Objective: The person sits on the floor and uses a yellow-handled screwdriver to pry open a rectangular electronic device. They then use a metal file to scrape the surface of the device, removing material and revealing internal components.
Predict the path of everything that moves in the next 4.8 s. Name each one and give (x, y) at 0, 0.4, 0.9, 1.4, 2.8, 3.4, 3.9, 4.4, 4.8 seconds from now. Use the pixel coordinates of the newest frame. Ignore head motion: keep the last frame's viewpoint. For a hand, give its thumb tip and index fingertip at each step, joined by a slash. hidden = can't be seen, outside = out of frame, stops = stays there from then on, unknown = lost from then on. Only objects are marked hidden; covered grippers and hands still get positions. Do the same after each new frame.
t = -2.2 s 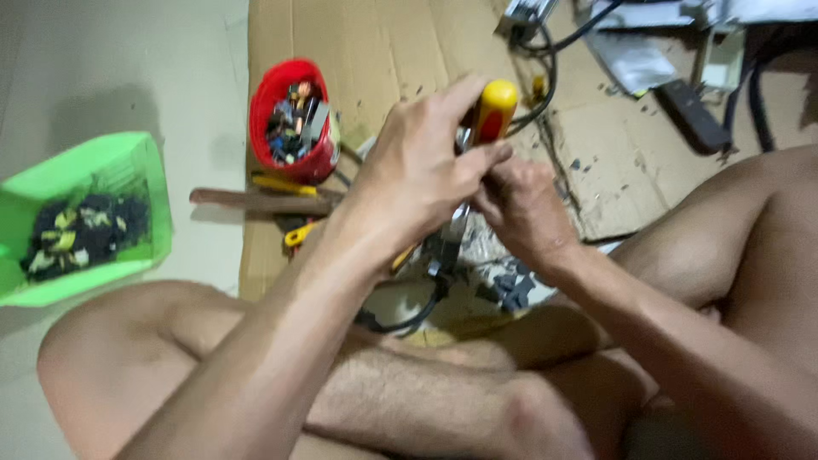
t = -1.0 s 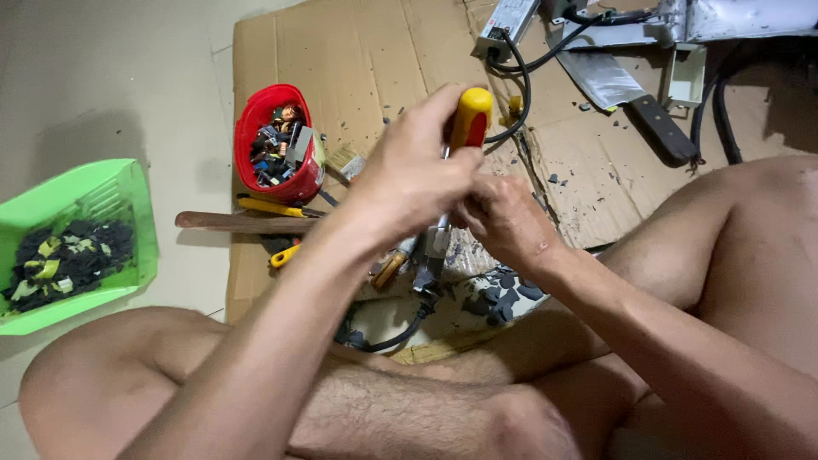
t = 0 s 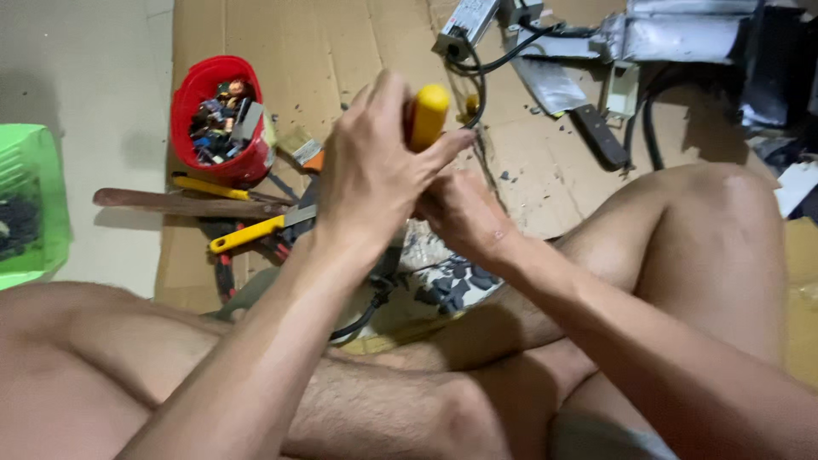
yellow and red screwdriver: (426, 125) (424, 119) (433, 120) (429, 127) (435, 128) (430, 132) (423, 133) (431, 124) (405, 116)
long gray electronic device with cables: (394, 249) (396, 237) (394, 218) (394, 211) (390, 250) (388, 258) (388, 260) (377, 251) (388, 226)
left hand: (469, 139)/(412, 118) (456, 145)/(415, 109) (451, 155)/(443, 118) (423, 140)/(461, 119) (473, 149)/(421, 112) (467, 156)/(434, 119) (450, 151)/(428, 108) (431, 158)/(434, 88) (431, 140)/(409, 139)
right hand: (411, 188)/(414, 201) (409, 188)/(422, 210) (401, 190)/(408, 196) (402, 192)/(417, 211) (423, 204)/(427, 222) (421, 209)/(425, 226) (421, 213)/(407, 182) (416, 180)/(407, 180) (403, 193)/(414, 199)

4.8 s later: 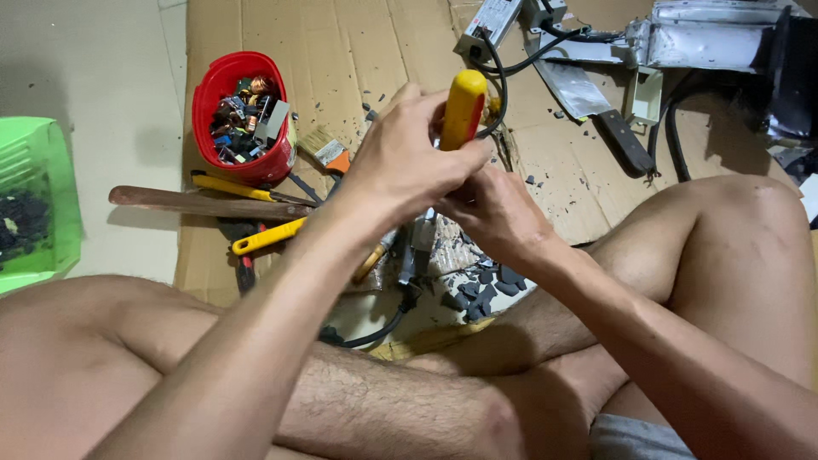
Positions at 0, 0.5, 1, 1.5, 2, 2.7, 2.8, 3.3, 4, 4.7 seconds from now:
yellow and red screwdriver: (460, 120) (440, 126) (456, 135) (443, 134) (444, 132) (417, 142) (436, 147) (442, 129) (453, 128) (450, 132)
long gray electronic device with cables: (423, 230) (421, 233) (423, 240) (423, 240) (428, 229) (430, 213) (428, 222) (427, 231) stops
left hand: (487, 146)/(461, 143) (479, 146)/(439, 133) (482, 162)/(447, 144) (467, 169)/(435, 140) (441, 187)/(444, 168) (446, 190)/(436, 183) (446, 202)/(445, 188) (447, 181)/(437, 179) (446, 199)/(447, 182) (443, 190)/(443, 179)
right hand: (441, 197)/(451, 203) (434, 203)/(434, 191) (447, 199)/(451, 199) (436, 205)/(438, 198) (431, 200)/(428, 203) (437, 227)/(439, 220) (440, 225)/(442, 220) (435, 225)/(438, 219) (439, 225)/(449, 223) (439, 224)/(443, 220)

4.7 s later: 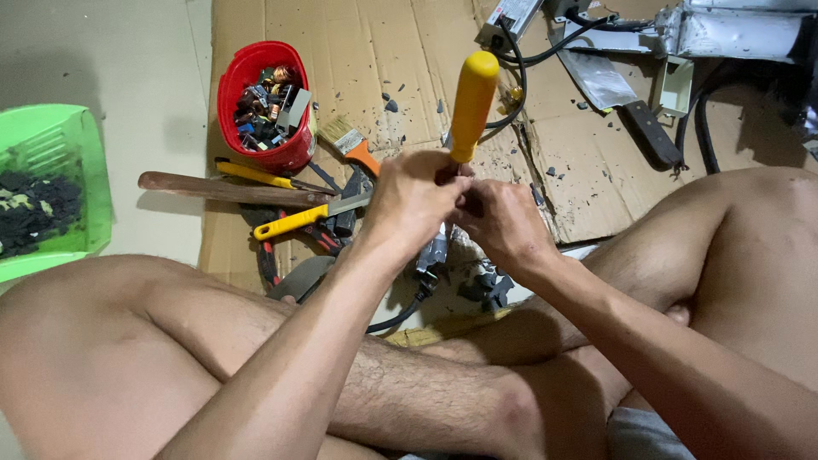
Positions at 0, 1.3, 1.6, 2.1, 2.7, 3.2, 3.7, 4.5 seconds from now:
yellow and red screwdriver: (469, 121) (347, 138) (338, 175) (324, 192) (377, 180) (397, 177) (386, 186) (386, 186)
long gray electronic device with cables: (442, 225) (442, 191) (442, 191) (442, 191) (442, 191) (442, 191) (442, 191) (446, 200)
metal file with wooden handle: hidden (398, 231) (398, 231) (398, 231) (398, 231) (398, 231) (405, 222) (407, 269)
left hand: (462, 179)/(461, 169) (384, 194)/(387, 193) (374, 211)/(386, 225) (354, 219)/(371, 232) (386, 222)/(385, 227) (379, 215)/(378, 203) (396, 249)/(394, 233) (407, 287)/(412, 268)
right hand: (456, 215)/(460, 211) (448, 209)/(454, 211) (412, 190)/(418, 189) (276, 114)/(287, 99) (472, 215)/(472, 217) (452, 226)/(454, 228) (450, 218)/(452, 226) (430, 179)/(448, 189)

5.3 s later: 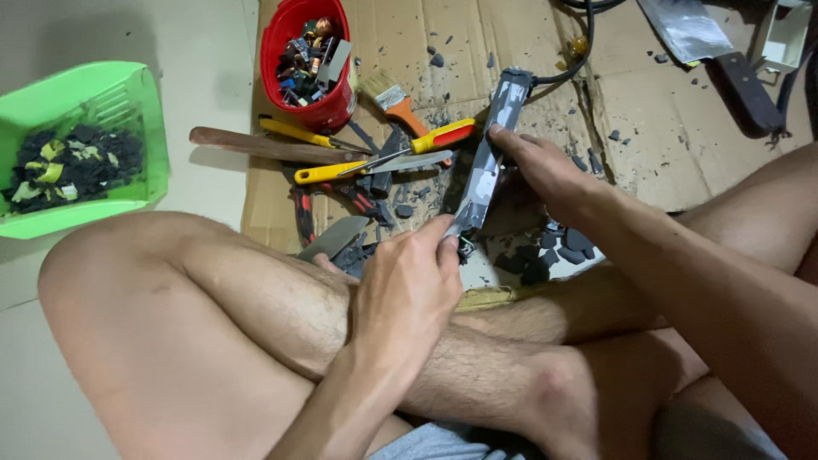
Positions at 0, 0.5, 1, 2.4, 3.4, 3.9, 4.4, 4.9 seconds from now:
metal file with wooden handle: (455, 226) (469, 202) (465, 197) (472, 190) (472, 165) (473, 163) (463, 203) (452, 223)
left hand: (444, 247)/(451, 230) (463, 226)/(466, 204) (468, 213)/(468, 195) (453, 213)/(458, 193) (456, 194)/(466, 173) (465, 198)/(470, 178) (445, 192)/(452, 172) (442, 233)/(447, 216)
right hand: (472, 125)/(490, 148) (480, 125)/(496, 144) (479, 124)/(494, 147) (484, 91)/(495, 136) (491, 93)/(503, 142) (492, 98)/(501, 142) (496, 95)/(503, 148) (494, 123)/(522, 145)

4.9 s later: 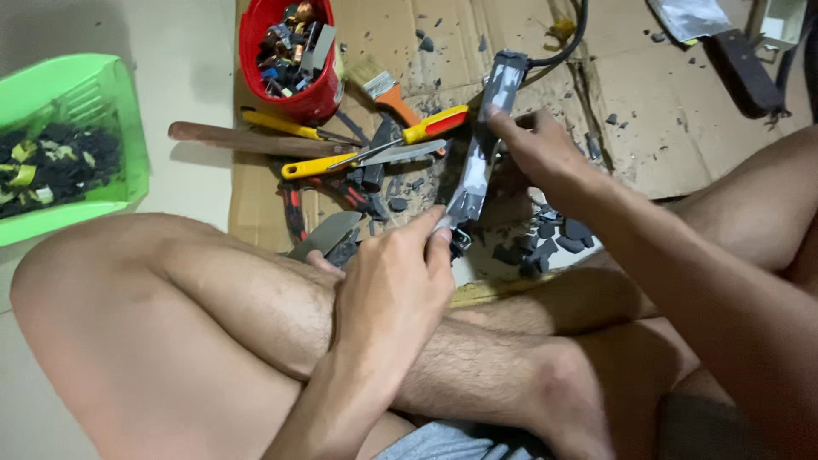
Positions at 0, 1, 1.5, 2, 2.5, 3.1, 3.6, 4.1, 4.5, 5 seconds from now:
metal file with wooden handle: (446, 220) (443, 216) (447, 219) (453, 224) (456, 224) (460, 213) (464, 209) (466, 213) (456, 225) (467, 212)
left hand: (437, 232)/(441, 213) (438, 234)/(438, 215) (443, 234)/(441, 214) (449, 249)/(446, 218) (449, 262)/(450, 239) (452, 270)/(456, 217) (461, 247)/(458, 209) (464, 255)/(459, 217) (454, 270)/(451, 233) (462, 250)/(461, 216)
right hand: (486, 112)/(515, 134) (477, 109)/(477, 139) (476, 109)/(479, 139) (476, 109)/(478, 138) (472, 112)/(472, 145) (475, 108)/(474, 149) (473, 108)/(473, 141) (478, 128)/(464, 149) (470, 134)/(461, 143) (468, 132)/(462, 142)

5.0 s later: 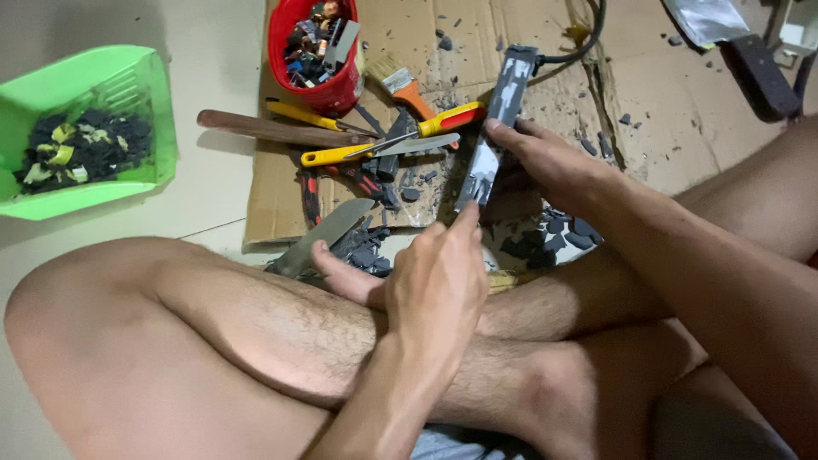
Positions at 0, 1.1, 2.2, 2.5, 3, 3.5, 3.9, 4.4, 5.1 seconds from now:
metal file with wooden handle: (476, 199) (468, 203) (475, 202) (480, 199) (478, 204) (480, 199) (428, 178) (427, 189) (449, 215)
left hand: (469, 235)/(470, 204) (458, 245)/(463, 212) (470, 234)/(473, 210) (470, 230)/(472, 207) (471, 237)/(475, 213) (471, 228)/(474, 205) (426, 196)/(419, 172) (404, 182)/(399, 181) (406, 151)/(407, 149)
right hand: (480, 123)/(474, 135) (486, 174)/(483, 198) (485, 130)/(503, 136) (491, 133)/(511, 137) (488, 131)/(508, 134) (491, 131)/(509, 134) (474, 158)/(507, 147) (502, 166)/(497, 168) (528, 157)/(517, 164)

